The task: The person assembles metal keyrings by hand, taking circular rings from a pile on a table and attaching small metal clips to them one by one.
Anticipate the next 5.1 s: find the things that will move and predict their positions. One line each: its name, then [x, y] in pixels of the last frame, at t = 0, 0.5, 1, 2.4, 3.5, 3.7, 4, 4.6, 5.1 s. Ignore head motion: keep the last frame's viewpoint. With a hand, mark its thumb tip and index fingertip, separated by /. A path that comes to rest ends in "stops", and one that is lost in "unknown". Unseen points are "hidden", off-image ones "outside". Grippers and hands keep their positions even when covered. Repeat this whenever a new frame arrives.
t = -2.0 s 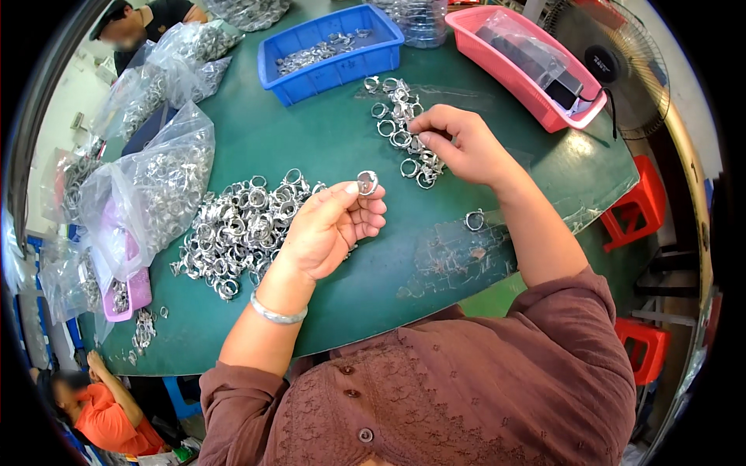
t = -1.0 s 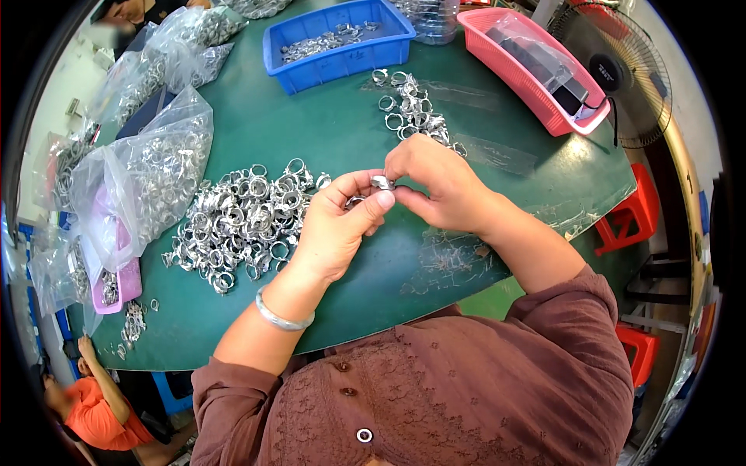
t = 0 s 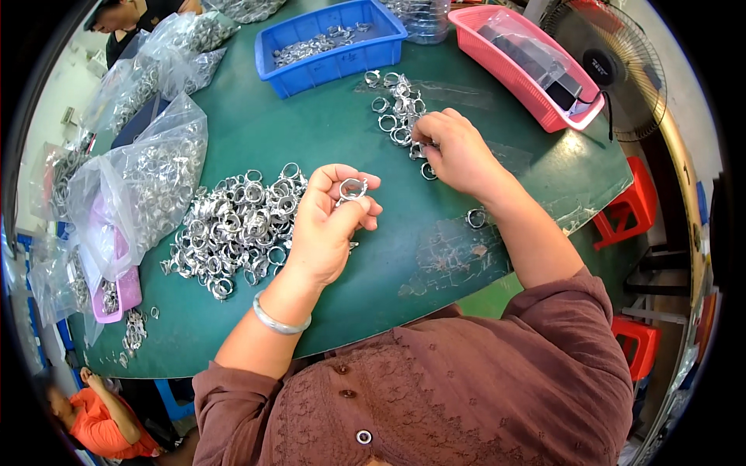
silver metal ring: [352, 190] [364, 218] hidden hidden hidden hidden hidden hidden hidden
silver metal ring: [417, 149] [390, 161] [372, 183] [371, 224] [358, 207] [353, 211] hidden hidden hidden
silver metal ring: hidden hidden hidden [388, 185] [356, 171] [354, 191] [348, 191] [353, 201] [334, 194]
silver metal ring: hidden hidden hidden hidden hidden [401, 147] [390, 151] [380, 185] [363, 190]
left hand: [365, 200]/[358, 173] [364, 186]/[369, 176] [379, 200]/[374, 166] [374, 182]/[389, 189] [349, 187]/[363, 162] [330, 182]/[355, 157] [366, 187]/[363, 168] [385, 200]/[369, 176] [365, 191]/[357, 183]
right hand: [427, 147]/[420, 139] [407, 167]/[396, 145] [412, 158]/[402, 136] [407, 191]/[379, 157] [420, 147]/[417, 136] [413, 151]/[413, 142] [401, 156]/[402, 151] [398, 197]/[393, 185] [416, 139]/[410, 124]

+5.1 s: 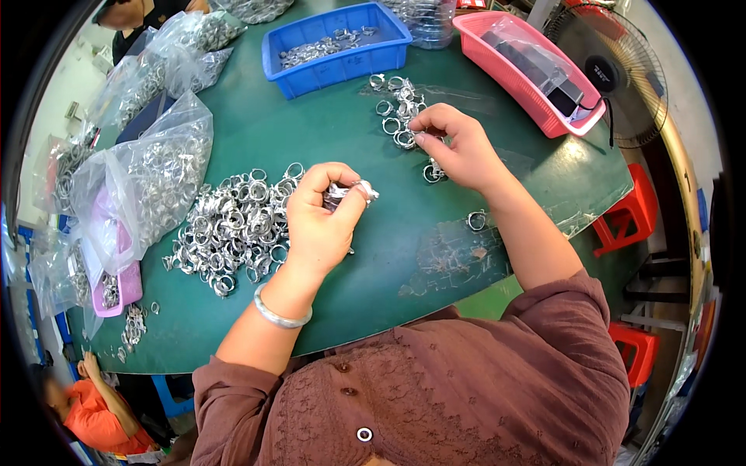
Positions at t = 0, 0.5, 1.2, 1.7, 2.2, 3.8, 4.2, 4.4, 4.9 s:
silver metal ring: [404, 139] [404, 139] [373, 180] [360, 182] [340, 188] hidden hidden hidden hidden
silver metal ring: hidden hidden hidden [402, 144] [409, 148] [375, 183] [371, 183] [351, 177] [340, 209]
left hand: [367, 191]/[359, 183] [328, 196]/[335, 184] [378, 201]/[372, 167] [373, 197]/[353, 169] [358, 192]/[361, 173] [380, 199]/[368, 171] [378, 198]/[367, 169] [354, 182]/[357, 165] [340, 176]/[358, 171]
right hand: [417, 142]/[411, 127] [414, 146]/[408, 138] [389, 190]/[385, 152] [413, 159]/[403, 147] [416, 156]/[400, 127] [393, 191]/[383, 172] [398, 177]/[389, 163] [423, 123]/[416, 114] [409, 140]/[400, 131]

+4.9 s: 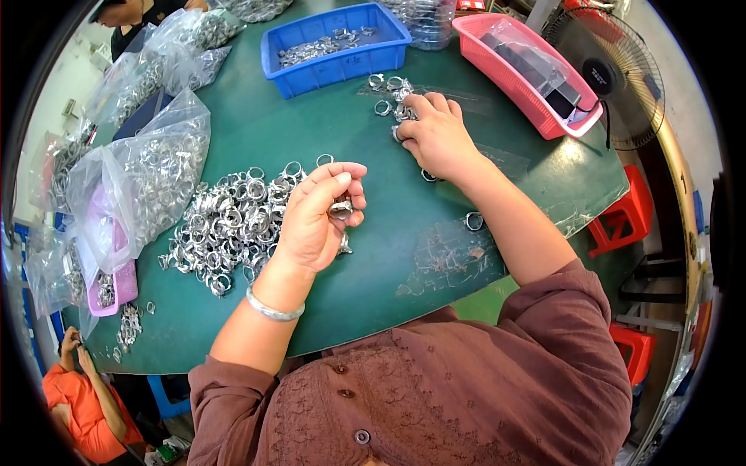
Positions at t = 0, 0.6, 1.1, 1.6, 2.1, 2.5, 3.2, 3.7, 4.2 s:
silver metal ring: [399, 133] [380, 162] [378, 135] hidden hidden hidden hidden hidden hidden
silver metal ring: hidden hidden hidden [417, 140] [411, 141] [394, 159] [386, 168] [379, 171] [384, 178]
silver metal ring: hidden hidden hidden hidden [422, 141] [410, 155] [400, 159] [405, 163] [401, 171]
left hand: [341, 176]/[359, 170] [354, 173]/[369, 165] [388, 174]/[390, 146] [361, 175]/[359, 172] [373, 165]/[366, 143] [379, 154]/[387, 149] [378, 171]/[380, 155] [378, 181]/[373, 143] [396, 197]/[390, 167]
right hand: [409, 140]/[400, 132] [395, 162]/[392, 156] [431, 126]/[426, 113] [418, 152]/[410, 130] [413, 154]/[406, 130] [403, 177]/[402, 147] [396, 177]/[390, 152] [399, 179]/[392, 162] [400, 187]/[384, 164]

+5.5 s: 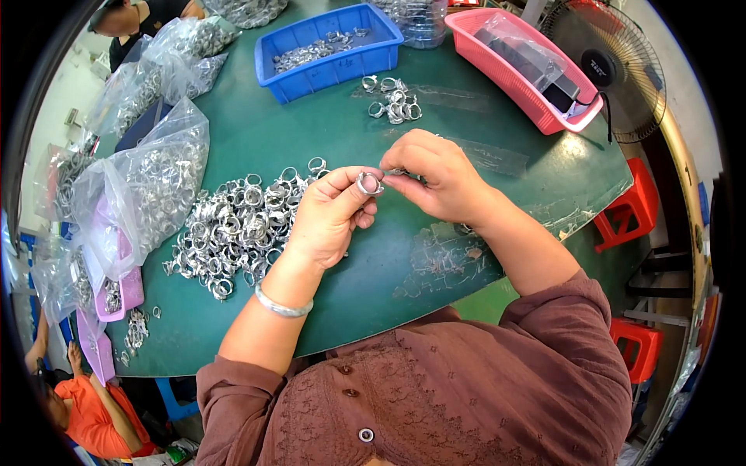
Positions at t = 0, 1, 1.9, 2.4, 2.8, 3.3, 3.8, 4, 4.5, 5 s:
silver metal ring: [369, 183] [359, 182] [357, 209] [347, 209] hidden hidden hidden hidden hidden hidden
silver metal ring: [396, 174] [384, 166] [379, 182] [365, 174] [356, 176] hidden hidden hidden hidden hidden
silver metal ring: hidden hidden hidden [412, 152] [412, 152] [410, 161] [404, 163] [397, 159] [373, 161] [356, 177]
silver metal ring: hidden hidden hidden hidden hidden hidden hidden [411, 184] [406, 178] [395, 170]
left hand: [368, 177]/[377, 176] [356, 180]/[367, 158] [361, 172]/[375, 178] [356, 172]/[372, 159] [345, 179]/[351, 166] [354, 189]/[353, 168] [400, 172]/[403, 138] [385, 174]/[390, 145] [374, 177]/[372, 148] [371, 190]/[371, 148]
right hand: [392, 182]/[388, 167] [397, 173]/[385, 152] [392, 187]/[363, 155] [431, 124]/[421, 110] [417, 161]/[413, 139] [420, 154]/[415, 146] [416, 151]/[414, 146] [421, 152]/[416, 142] [414, 190]/[403, 166] [410, 188]/[400, 171]

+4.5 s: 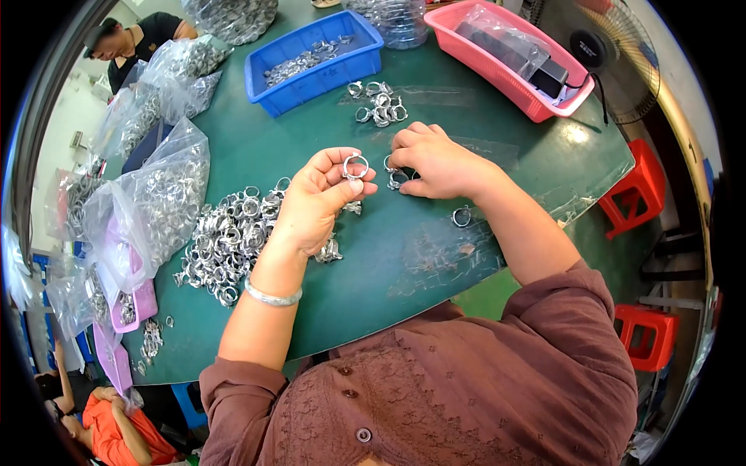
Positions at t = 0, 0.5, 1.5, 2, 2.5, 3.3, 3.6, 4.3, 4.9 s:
silver metal ring: [356, 167] [340, 183] [337, 193] [334, 198] hidden hidden hidden hidden hidden
silver metal ring: [397, 179] [382, 172] [357, 173] [348, 181] [363, 197] [355, 196] hidden hidden hidden
silver metal ring: hidden [416, 166] [384, 164] [378, 167] [372, 168] [364, 169] [344, 181] hidden hidden
silver metal ring: hidden hidden hidden hidden hidden [425, 178] [418, 173] [395, 191] [380, 172]
silver metal ring: hidden hidden hidden hidden hidden [423, 161] [428, 164] [401, 158] [409, 136]
left hand: [361, 181]/[358, 153] [358, 194]/[356, 154] [334, 165]/[349, 169] [328, 167]/[345, 165] [358, 173]/[368, 174] [353, 173]/[363, 172] [338, 188]/[333, 182] [391, 193]/[380, 168] [381, 186]/[383, 163]
right hand: [407, 190]/[394, 167] [397, 188]/[388, 173] [391, 156]/[376, 153] [391, 167]/[375, 151] [387, 175]/[364, 128] [428, 172]/[421, 139] [434, 185]/[417, 155] [402, 174]/[390, 157] [403, 144]/[393, 138]

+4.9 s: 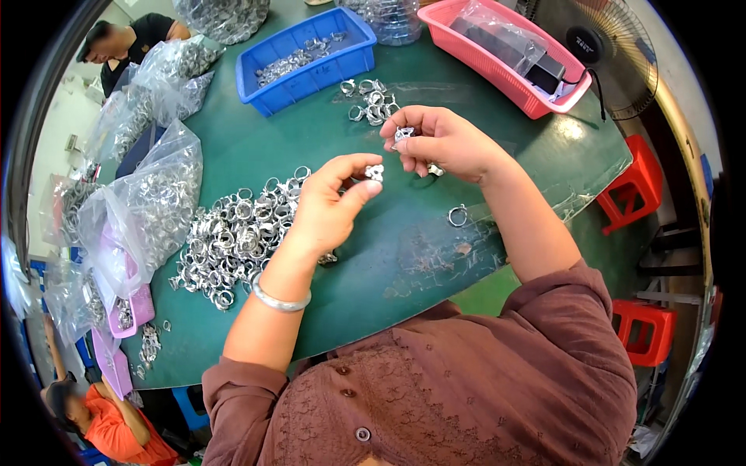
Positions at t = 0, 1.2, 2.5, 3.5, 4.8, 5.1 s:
silver metal ring: [374, 172] [343, 165] hidden hidden hidden hidden
silver metal ring: [403, 135] [387, 156] [359, 175] [368, 182] hidden hidden
silver metal ring: hidden [393, 154] [405, 162] hidden [384, 149] [365, 163]
left hand: [375, 186]/[376, 163] [325, 169]/[346, 153] [353, 185]/[356, 161] [350, 178]/[367, 176] [367, 149]/[366, 125] [361, 172]/[360, 149]
right hand: [397, 143]/[387, 137] [390, 164]/[369, 153] [375, 174]/[373, 167] [373, 167]/[371, 170] [390, 161]/[374, 132] [377, 179]/[356, 138]

